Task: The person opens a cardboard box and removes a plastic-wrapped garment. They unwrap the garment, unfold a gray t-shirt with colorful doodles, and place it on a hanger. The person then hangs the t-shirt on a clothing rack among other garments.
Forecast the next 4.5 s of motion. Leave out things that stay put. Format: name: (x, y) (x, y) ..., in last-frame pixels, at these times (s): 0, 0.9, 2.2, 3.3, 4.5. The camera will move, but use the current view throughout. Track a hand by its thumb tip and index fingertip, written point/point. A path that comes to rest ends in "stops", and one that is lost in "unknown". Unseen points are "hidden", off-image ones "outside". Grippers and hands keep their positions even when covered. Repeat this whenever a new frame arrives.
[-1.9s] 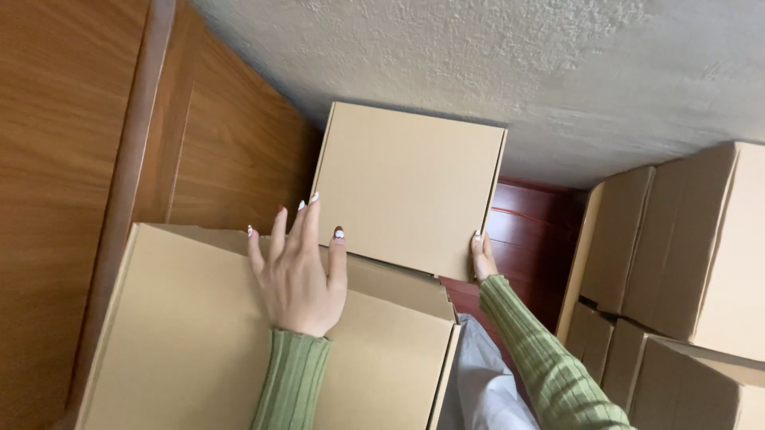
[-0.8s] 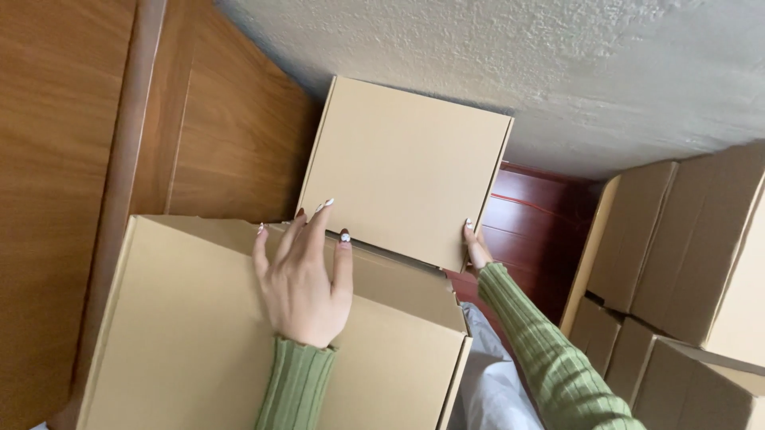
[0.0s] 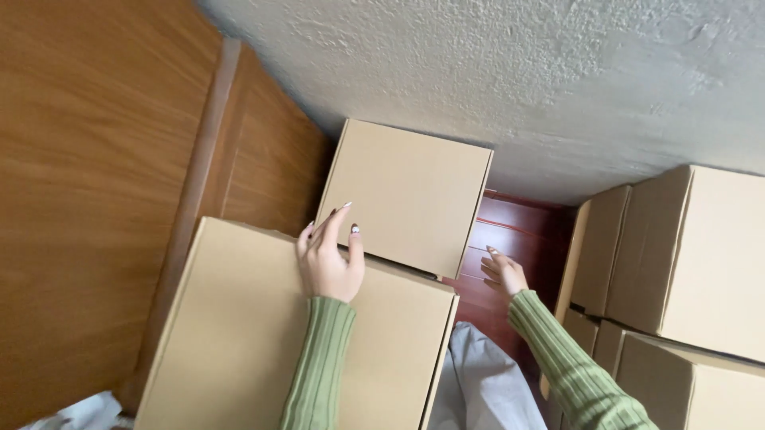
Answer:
left hand: (356, 231)/(348, 207) outside outside outside outside
right hand: (491, 247)/(490, 249) outside/(586, 421) outside outside/(79, 423) outside

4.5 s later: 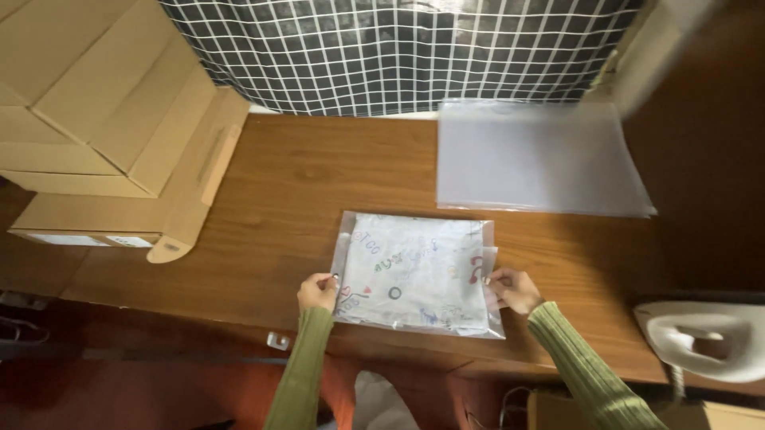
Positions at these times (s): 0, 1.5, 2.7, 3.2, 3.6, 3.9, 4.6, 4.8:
clear plastic zip bag: (416, 274) (335, 158) (332, 151) (323, 121) (316, 150) (321, 173) (332, 189) (336, 181)
folded gray t-shirt with colorful doodles: (415, 272) (337, 161) (337, 155) (332, 123) (323, 129) (326, 143) (338, 153) (340, 146)
left hand: (331, 280)/(330, 276) (281, 181)/(280, 176) (276, 196)/(280, 194) (262, 129)/(268, 137) (261, 144)/(268, 148) (269, 196)/(272, 197) (284, 193)/(285, 201) (287, 187)/(289, 193)
right hand: (489, 282)/(487, 279) (411, 177)/(414, 174) (406, 200)/(408, 195) (408, 125)/(407, 144) (392, 130)/(396, 137) (391, 177)/(397, 178) (398, 187)/(405, 196) (400, 175)/(405, 187)

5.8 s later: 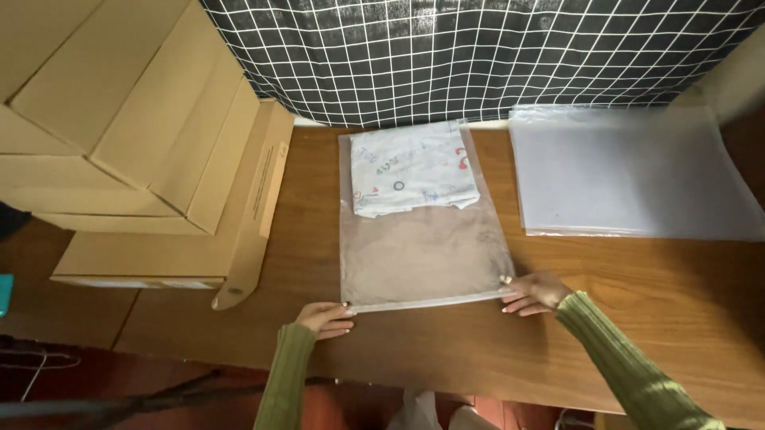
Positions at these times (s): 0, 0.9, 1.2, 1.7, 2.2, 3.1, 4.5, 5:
clear plastic zip bag: (420, 216) (426, 217) (425, 215) (423, 216) (425, 215) (424, 214) (432, 221) (438, 221)
left hand: (348, 307)/(346, 307) (349, 301)/(356, 308) (351, 300)/(358, 308) (350, 301)/(354, 305) (346, 299)/(346, 306) (348, 296)/(350, 302) (453, 284)/(447, 282) (444, 273)/(438, 262)
right hand: (503, 279)/(505, 288) (384, 302)/(380, 305) (348, 301)/(356, 317) (363, 298)/(368, 311) (425, 290)/(430, 301) (526, 277)/(529, 289) (452, 274)/(451, 272) (439, 215)/(442, 214)

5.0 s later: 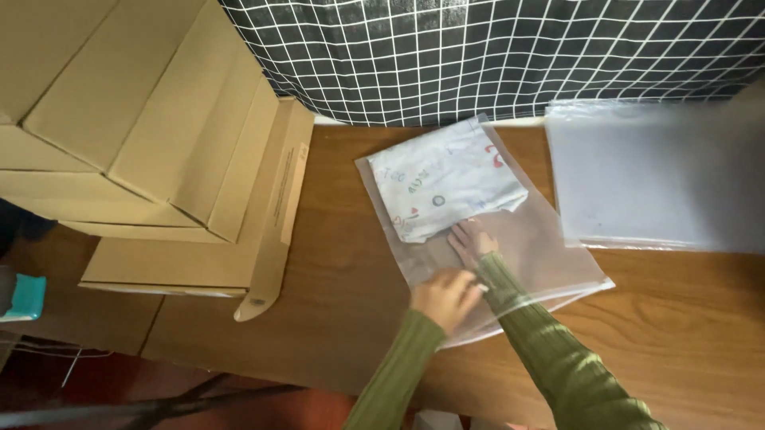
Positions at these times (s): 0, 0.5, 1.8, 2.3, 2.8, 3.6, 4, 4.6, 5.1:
clear plastic zip bag: (470, 229) (471, 230) (471, 242) (466, 243) (462, 245) (440, 246) (446, 247) (422, 226) (427, 219)
folded gray t-shirt with colorful doodles: (445, 180) (440, 176) (487, 263) (527, 320) (621, 364) (699, 329) (689, 328) (711, 329) (711, 329)
left hand: (478, 289)/(472, 277) (383, 244)/(381, 241) (419, 228)/(419, 221) (457, 250)/(449, 224) (453, 259)/(439, 232) (433, 262)/(422, 232) (480, 332)/(466, 285) (450, 310)/(437, 264) (434, 301)/(430, 251)
right hand: (470, 222)/(472, 219) (460, 191)/(471, 199) (522, 270)/(518, 271) (575, 330)/(567, 327) (678, 368)/(674, 356) (750, 365)/(739, 365) (741, 369)/(764, 395) (612, 284)/(616, 267) (559, 244)/(562, 241)

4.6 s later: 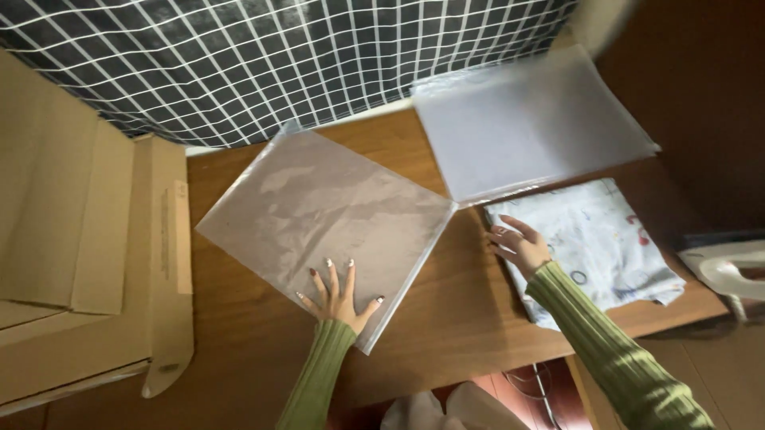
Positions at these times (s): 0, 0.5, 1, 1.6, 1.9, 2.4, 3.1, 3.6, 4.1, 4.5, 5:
clear plastic zip bag: (326, 233) (334, 224) (323, 218) (321, 225) (320, 223) (321, 220) (330, 205) (341, 210) (340, 230) (354, 245) (347, 249)
left hand: (376, 305)/(351, 264) (356, 301)/(340, 255) (358, 274)/(353, 258) (412, 265)/(423, 281) (418, 256)/(422, 269) (389, 270)/(394, 278) (305, 325)/(311, 334) (363, 332)/(365, 340) (388, 305)/(382, 322) (407, 301)/(392, 262) (397, 285)/(383, 262)
right hand: (503, 233)/(503, 217) (458, 210)/(461, 207) (437, 248)/(433, 244) (421, 259)/(425, 265) (423, 257)/(424, 266) (427, 249)/(425, 256) (445, 216)/(448, 219) (424, 220)/(422, 222) (420, 248)/(408, 224) (443, 217)/(434, 212) (397, 276)/(375, 258)

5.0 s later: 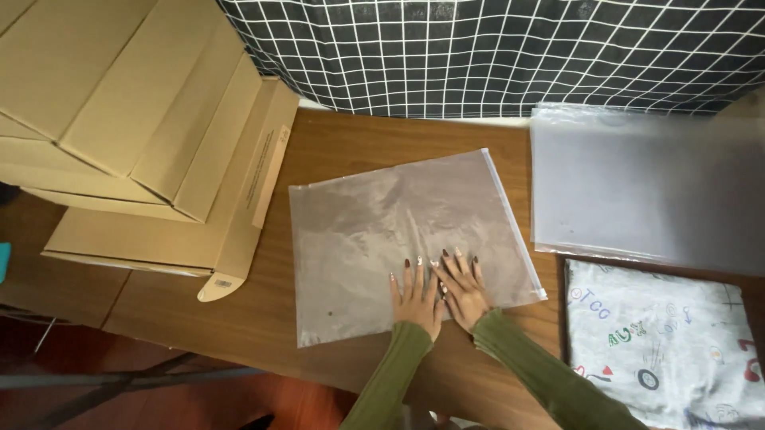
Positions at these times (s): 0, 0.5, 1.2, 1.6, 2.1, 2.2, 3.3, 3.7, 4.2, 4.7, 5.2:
clear plastic zip bag: (409, 246) (406, 242) (406, 242) (406, 242) (406, 242) (406, 242) (406, 242) (406, 242) (407, 245) (443, 219) (602, 188)
left hand: (445, 301)/(438, 273) (349, 308)/(323, 283) (354, 248)/(335, 226) (339, 233)/(319, 213) (329, 218)/(316, 207) (348, 202)/(333, 188) (319, 193)/(301, 171) (283, 234)/(276, 225) (291, 250)/(290, 250) (313, 209)/(313, 211) (467, 155)/(466, 157)
right hand: (446, 292)/(433, 266) (482, 270)/(479, 244) (449, 217)/(450, 193) (454, 209)/(453, 187) (465, 188)/(469, 171) (450, 181)/(452, 168) (478, 158)/(486, 137) (527, 207)/(525, 202) (528, 232)/(531, 230) (578, 211)/(582, 206) (751, 218)/(752, 216)

